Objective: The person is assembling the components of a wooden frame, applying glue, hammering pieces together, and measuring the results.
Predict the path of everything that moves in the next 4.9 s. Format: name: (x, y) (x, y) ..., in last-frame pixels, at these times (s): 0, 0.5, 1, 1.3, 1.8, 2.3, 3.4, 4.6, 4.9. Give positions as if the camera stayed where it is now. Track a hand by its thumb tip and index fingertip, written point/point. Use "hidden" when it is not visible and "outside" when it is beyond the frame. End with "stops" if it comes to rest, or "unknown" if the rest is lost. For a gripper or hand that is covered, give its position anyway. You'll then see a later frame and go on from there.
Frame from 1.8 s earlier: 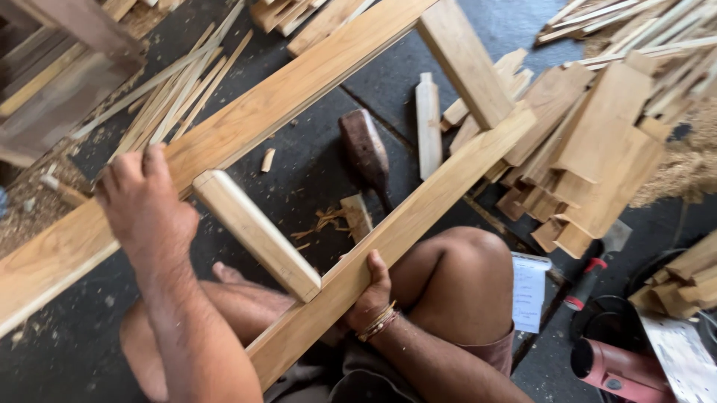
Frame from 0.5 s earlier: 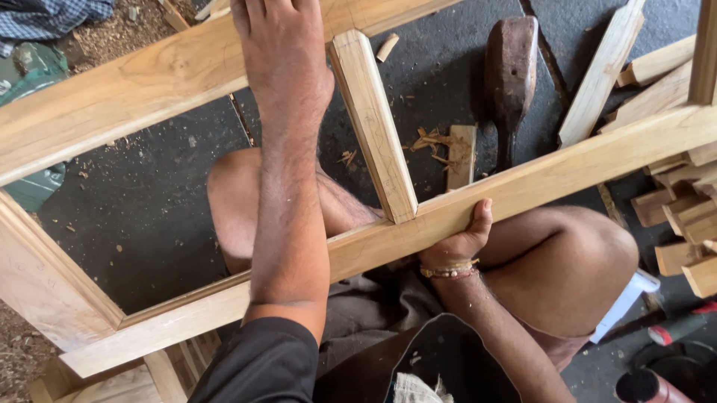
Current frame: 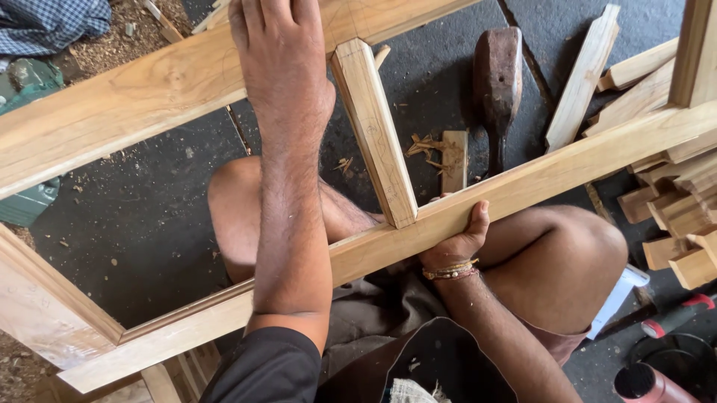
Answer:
wooden frame with crossbar: (375, 134) (375, 141) (373, 141) (375, 135) (385, 144) (405, 159) (411, 147) (348, 76) outside
wide light wooden rail with tenons: (697, 54) outside outside outside outside hidden hidden hidden outside
left hand: (298, 53)/outside (304, 57)/outside (312, 52)/outside (315, 47)/outside (301, 51)/outside (298, 49)/(283, 46) (314, 54)/(294, 35) outside outside
right hand: (489, 207)/(450, 198) (486, 203)/(458, 194) (491, 205)/(464, 195) (492, 205)/(461, 194) (496, 205)/(451, 194) (534, 194)/(467, 164) (478, 187)/(435, 184) (418, 151)/(384, 141) (332, 94)/(311, 87)

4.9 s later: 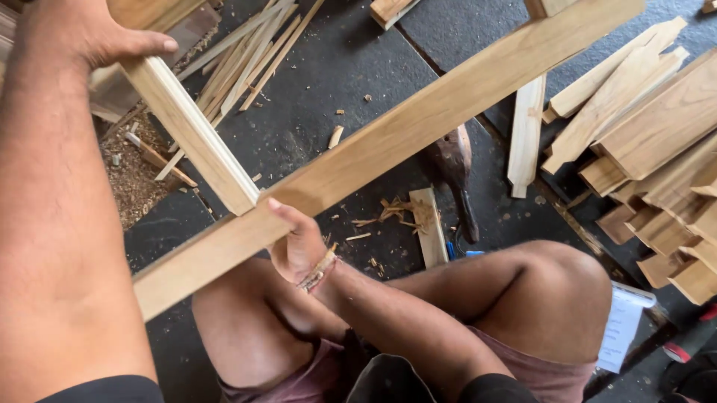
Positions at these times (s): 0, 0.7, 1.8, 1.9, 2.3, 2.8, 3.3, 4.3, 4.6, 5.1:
wooden frame with crossbar: (190, 134) (244, 166) (280, 158) stops
tape measure: hidden hidden hidden hidden hidden (253, 402) outside (182, 357) (177, 355) (176, 358)
wide light wooden rail with tenons: (549, 7) (510, 50) outside stops
left hand: (180, 59)/outside (222, 111)/(202, 74) (326, 262)/(323, 236) (299, 288)/(293, 266) (254, 374)/(255, 347) (205, 394)/(258, 347) outside/(203, 363) (163, 335)/(183, 338) (161, 338)/(178, 340) (160, 343)/(177, 343)
right hand: (278, 201)/(264, 195) (287, 223)/(276, 225) (320, 230)/(325, 216) (314, 245)/(312, 233) (382, 339)/(371, 313) outside/(236, 364) (243, 385)/(238, 369) (191, 343)/(185, 324) (196, 348)/(191, 327) (193, 352)/(190, 331)

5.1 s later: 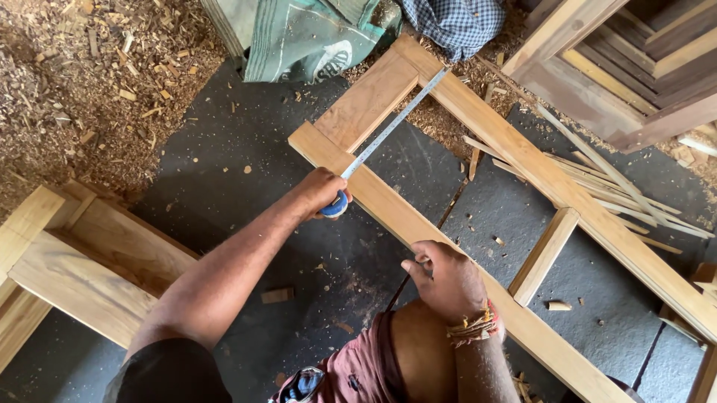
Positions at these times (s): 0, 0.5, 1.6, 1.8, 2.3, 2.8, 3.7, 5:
tape measure: (334, 203) (328, 209) (337, 207) (370, 208) (606, 368) outside outside outside
left hand: (344, 182)/(348, 198) (337, 184)/(348, 192) (340, 180)/(340, 183) (375, 181)/(379, 190) (645, 341)/(651, 343) outside outside outside
right hand: (407, 264)/(416, 247) (411, 256)/(420, 240) (419, 247)/(429, 231) (445, 233)/(459, 220) (622, 371)/(621, 345) outside outside outside

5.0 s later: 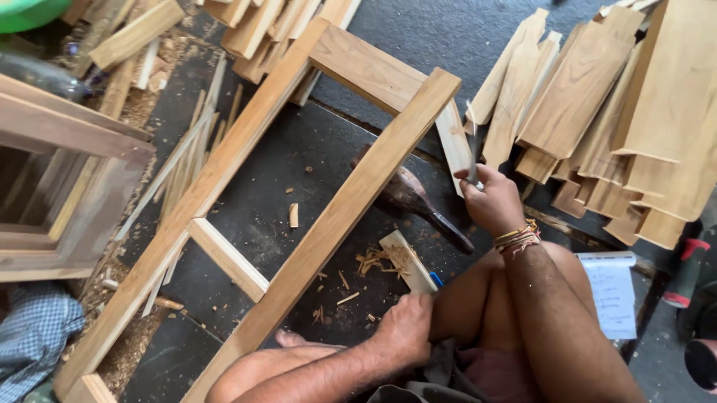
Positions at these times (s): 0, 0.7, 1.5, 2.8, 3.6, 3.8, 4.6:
wooden frame with crossbar: (229, 260) (229, 260) (229, 260) (229, 260) (229, 260) (229, 260) (209, 238)
left hand: (420, 340)/(419, 308) (407, 347)/(407, 308) (412, 367)/(406, 317) (422, 348)/(417, 334) (390, 347)/(381, 317) (391, 350)/(379, 322) (272, 127)/(232, 98)
right hand: (461, 180)/(461, 172) (428, 207)/(437, 202) (446, 204)/(461, 199) (448, 202)/(463, 197) (419, 204)/(430, 199) (413, 201)/(431, 190) (401, 129)/(397, 138)

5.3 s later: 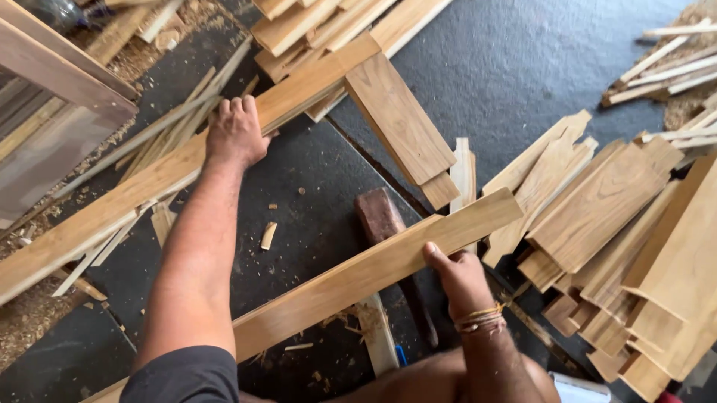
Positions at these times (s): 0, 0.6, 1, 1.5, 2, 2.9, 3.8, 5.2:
wooden frame with crossbar: (168, 185) (156, 194) (146, 186) (143, 183) (151, 183) (145, 179) (243, 128) (384, 231)
wide light wooden rail with tenons: (401, 121) (418, 120) (411, 149) (419, 150) (424, 160) (417, 192) (460, 222) (495, 226)
left hand: (272, 135)/(245, 107) (272, 137)/(242, 101) (271, 144)/(244, 101) (275, 148)/(250, 105) (277, 151)/(252, 108) (280, 157)/(257, 111) (294, 146)/(285, 92) unknown
right hand: (429, 248)/(428, 254) (478, 196)/(476, 201) (452, 231)/(453, 242) (464, 237)/(465, 246) (469, 252)/(469, 262) (461, 286)/(463, 291) (464, 308)/(452, 309) outside

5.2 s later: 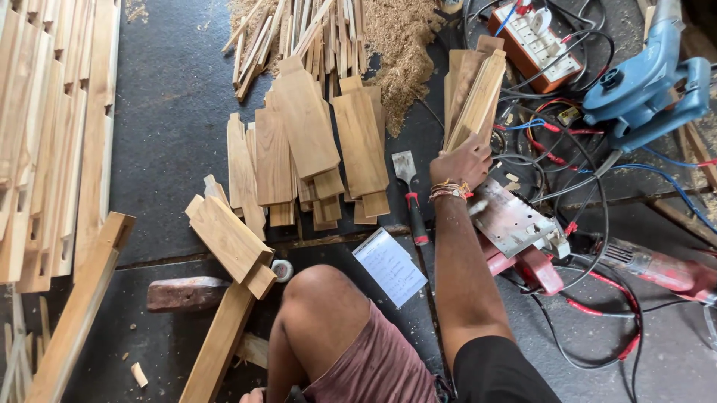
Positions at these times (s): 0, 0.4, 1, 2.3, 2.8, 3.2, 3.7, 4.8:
wooden frame with crossbar: (69, 330) (69, 330) (69, 330) (69, 330) outside outside outside outside
wide dark wooden rail with knot: (467, 84) (467, 84) (470, 117) (49, 383) (49, 319) (13, 323) (6, 325) (87, 319)
narrow short wooden rail: (479, 101) (439, 112) (423, 144) (423, 144) hidden hidden hidden hidden
right hand: (443, 156)/(478, 134) (428, 173)/(440, 148) (433, 154)/(491, 136) (172, 317)/(170, 301) (169, 277)/(171, 244) (167, 279)/(165, 246) (162, 273)/(158, 243) (182, 256)/(190, 238)

